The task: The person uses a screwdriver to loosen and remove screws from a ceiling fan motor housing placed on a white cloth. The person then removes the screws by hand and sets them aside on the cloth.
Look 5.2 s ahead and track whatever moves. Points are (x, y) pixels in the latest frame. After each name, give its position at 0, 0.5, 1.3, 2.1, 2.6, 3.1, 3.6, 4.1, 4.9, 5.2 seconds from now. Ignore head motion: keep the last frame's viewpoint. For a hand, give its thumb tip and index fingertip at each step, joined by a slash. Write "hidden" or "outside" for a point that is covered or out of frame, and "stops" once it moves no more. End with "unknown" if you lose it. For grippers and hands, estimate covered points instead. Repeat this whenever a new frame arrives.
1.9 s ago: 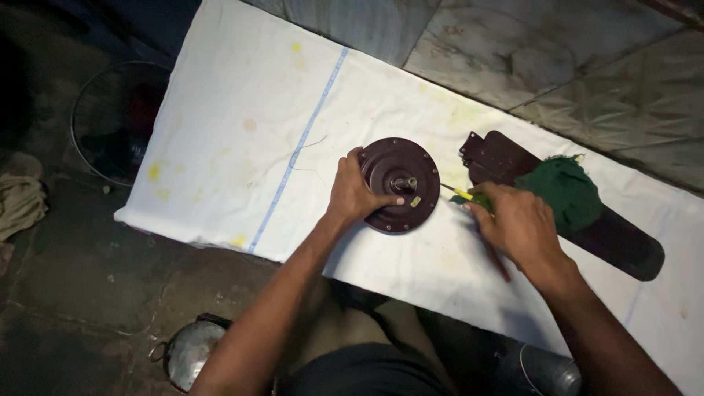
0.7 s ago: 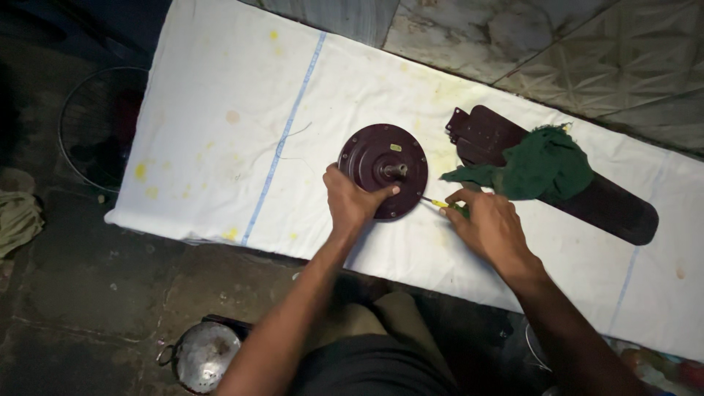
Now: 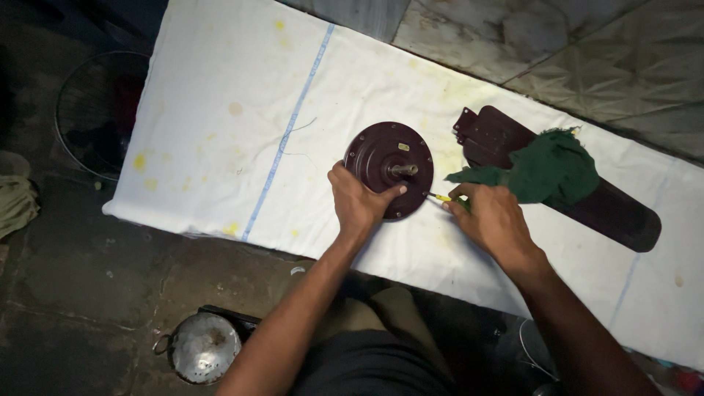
yellow and green screwdriver: (451, 201) (449, 202) (449, 203) (445, 203) (451, 212) (468, 177) (462, 177) (458, 177) stops
left hand: (405, 189)/(346, 164) (405, 188)/(346, 161) (406, 187)/(348, 153) (406, 190)/(352, 160) (402, 192)/(345, 149) (401, 195)/(349, 139) (401, 195)/(352, 138) (403, 195)/(353, 137) (404, 191)/(357, 131) (406, 192)/(356, 131)
right hand: (447, 206)/(455, 198) (444, 201)/(441, 194) (451, 212)/(451, 194) (436, 202)/(457, 181) (451, 219)/(459, 204) (465, 179)/(477, 169) (462, 171)/(475, 168) (449, 171)/(458, 169) (476, 182)/(454, 173) (475, 175)/(446, 167)

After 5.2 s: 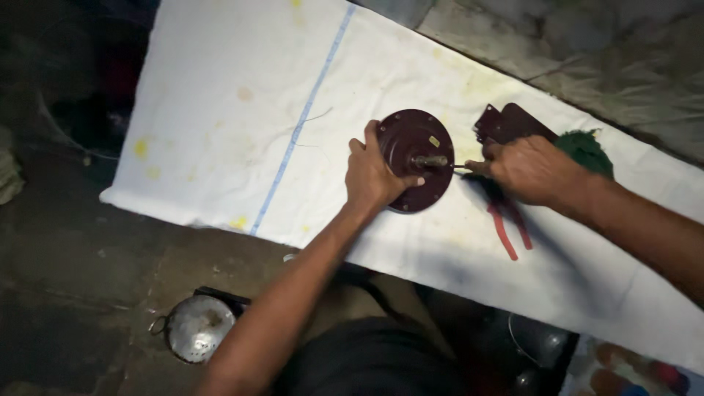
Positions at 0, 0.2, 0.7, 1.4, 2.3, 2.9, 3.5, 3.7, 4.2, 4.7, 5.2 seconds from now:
yellow and green screwdriver: (476, 167) (475, 169) (480, 170) (482, 154) (477, 160) (485, 171) (486, 158) (481, 159) (480, 157) (480, 156) (475, 155)
left hand: (422, 184)/(372, 118) (421, 185)/(373, 120) (418, 187)/(374, 121) (419, 188)/(374, 122) (419, 190)/(375, 120) (406, 174)/(375, 95) (411, 198)/(402, 115) (416, 196)/(401, 110) stops
right hand: (496, 169)/(465, 159) (484, 171)/(484, 167) (476, 171)/(485, 163) (481, 148)/(487, 146) (492, 170)/(469, 159) (488, 178)/(488, 161) (486, 164)/(492, 149) (485, 161)/(493, 150) (481, 156)/(490, 153) (479, 153)/(489, 152) (470, 152)/(477, 151)

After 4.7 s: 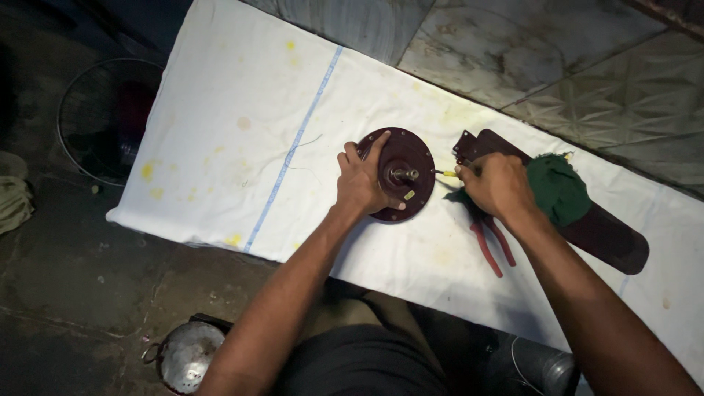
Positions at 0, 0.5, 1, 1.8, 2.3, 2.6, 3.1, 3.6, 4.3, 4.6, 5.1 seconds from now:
right hand: (457, 170)/(468, 170) (450, 171)/(458, 171) (462, 187)/(453, 179) (452, 178)/(450, 179) (461, 191)/(461, 181) (462, 168)/(463, 164) (458, 168)/(461, 163) (457, 178)/(459, 164) (449, 172)/(454, 168) (459, 178)/(452, 178) (466, 183)/(448, 168)

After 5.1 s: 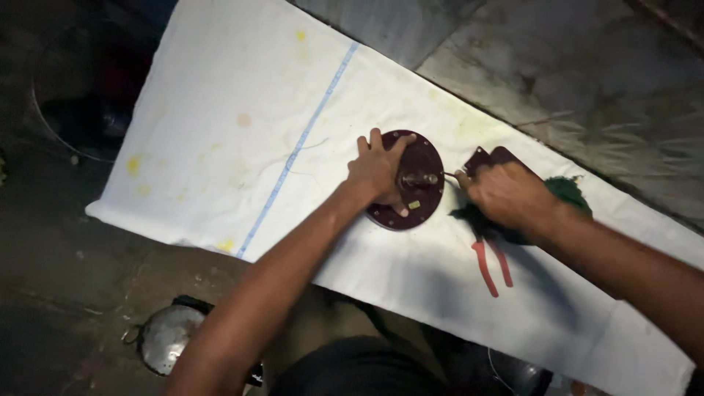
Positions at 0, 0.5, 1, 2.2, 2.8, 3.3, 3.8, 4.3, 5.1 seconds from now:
left hand: (403, 217)/(412, 135) (404, 216)/(414, 133) (403, 215)/(413, 134) (424, 210)/(421, 134) (422, 207)/(419, 133) (413, 205)/(415, 136) (419, 206)/(425, 136) stops
right hand: (479, 190)/(460, 172) (470, 170)/(458, 174) (470, 184)/(462, 177) (475, 183)/(465, 172) (472, 189)/(469, 186) (481, 207)/(465, 188) (466, 179)/(468, 177) (480, 193)/(477, 179) (473, 180)/(468, 186)

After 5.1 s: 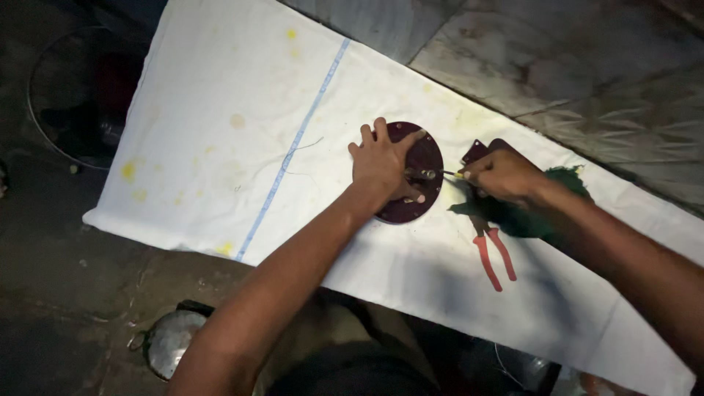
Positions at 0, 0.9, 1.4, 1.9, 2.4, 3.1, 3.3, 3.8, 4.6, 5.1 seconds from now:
yellow and green screwdriver: (466, 175) (463, 182) (487, 214) (485, 195) (477, 180) (465, 173) (468, 172) (466, 173) (462, 168) (459, 170)
left hand: (418, 204)/(422, 130) (410, 207)/(423, 131) (396, 204)/(410, 120) (430, 198)/(373, 126) (420, 210)/(413, 127) (420, 208)/(411, 125) (420, 207)/(412, 123) (421, 207)/(411, 123) (423, 206)/(413, 125) (423, 208)/(413, 129)
right hand: (470, 177)/(465, 184) (483, 197)/(460, 184) (486, 227)/(486, 205) (478, 207)/(484, 185) (477, 184)/(476, 172) (468, 164)/(464, 180) (471, 164)/(464, 182) (474, 159)/(459, 171) (459, 165)/(449, 172) (468, 173)/(457, 168)

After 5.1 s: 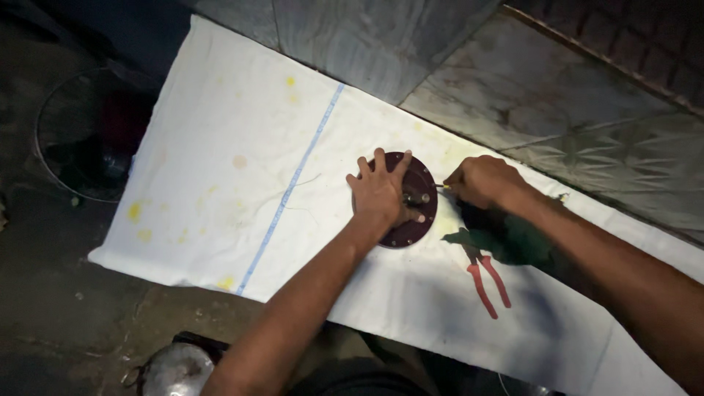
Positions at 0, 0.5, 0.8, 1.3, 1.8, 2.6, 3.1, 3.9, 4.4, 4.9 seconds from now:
yellow and green screwdriver: (453, 188) (454, 182) (453, 182) (453, 182) (465, 182) (453, 171) (449, 164) (455, 170) (453, 237) (456, 266)
left hand: (421, 224)/(407, 151) (420, 222)/(408, 149) (419, 220)/(408, 147) (420, 217)/(410, 147) (417, 224)/(415, 150) (418, 223)/(412, 149) (420, 222)/(413, 151) (417, 224)/(413, 153) (412, 226)/(414, 153) (394, 223)/(355, 166)
right hand: (461, 190)/(451, 186) (455, 180)/(448, 185) (462, 185)/(451, 182) (465, 195)/(465, 194) (464, 180)/(468, 177) (449, 164)/(450, 175) (451, 163)/(442, 166) (467, 175)/(442, 169) (445, 242)/(453, 236) (441, 194)/(446, 187)

